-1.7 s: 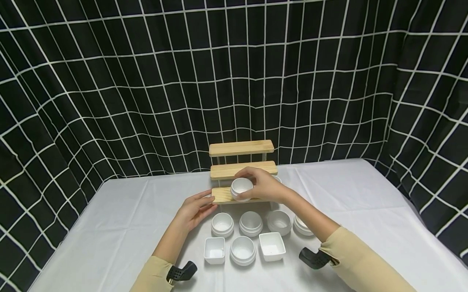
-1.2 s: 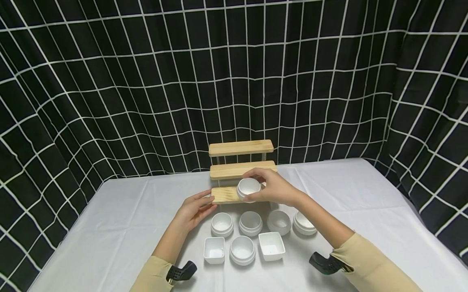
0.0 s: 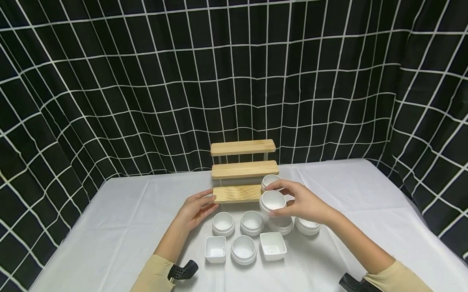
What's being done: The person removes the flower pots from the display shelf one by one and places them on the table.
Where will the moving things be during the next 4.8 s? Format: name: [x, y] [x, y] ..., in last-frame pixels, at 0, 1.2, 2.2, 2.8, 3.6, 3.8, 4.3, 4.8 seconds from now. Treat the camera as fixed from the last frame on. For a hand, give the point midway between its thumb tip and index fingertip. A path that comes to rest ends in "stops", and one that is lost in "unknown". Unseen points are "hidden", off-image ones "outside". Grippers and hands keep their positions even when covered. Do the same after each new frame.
round white ceramic pot: [273, 204] [297, 222] [301, 238] [302, 245] stops
right hand: [275, 196] [298, 214] [303, 229] [304, 237] [302, 238] [301, 238] [302, 235] [303, 233]

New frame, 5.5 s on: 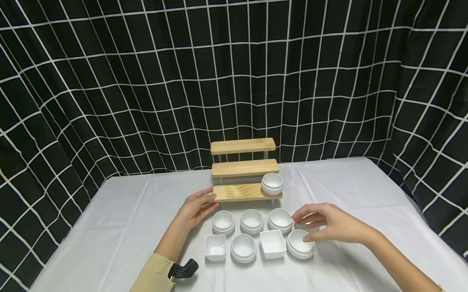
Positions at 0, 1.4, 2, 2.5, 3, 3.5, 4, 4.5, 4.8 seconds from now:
right hand: [302, 221] [289, 184] [286, 182] [287, 182] [286, 176] [281, 175] [279, 178] stops

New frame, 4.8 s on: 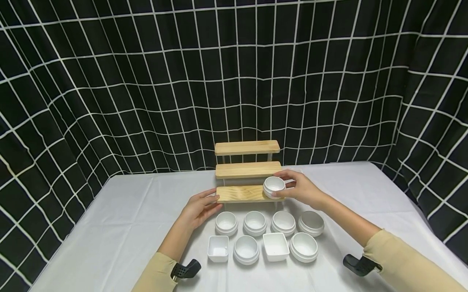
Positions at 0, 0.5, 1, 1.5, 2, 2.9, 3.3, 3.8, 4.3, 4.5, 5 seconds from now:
round white ceramic pot: [274, 187] [278, 186] [284, 188] [293, 189] [305, 192] [319, 210] [327, 217] [331, 227] [333, 237] [333, 242] [334, 246]
right hand: [279, 181] [282, 181] [289, 181] [296, 182] [307, 185] [321, 199] [328, 207] [331, 216] [332, 227] [333, 230] [335, 234]

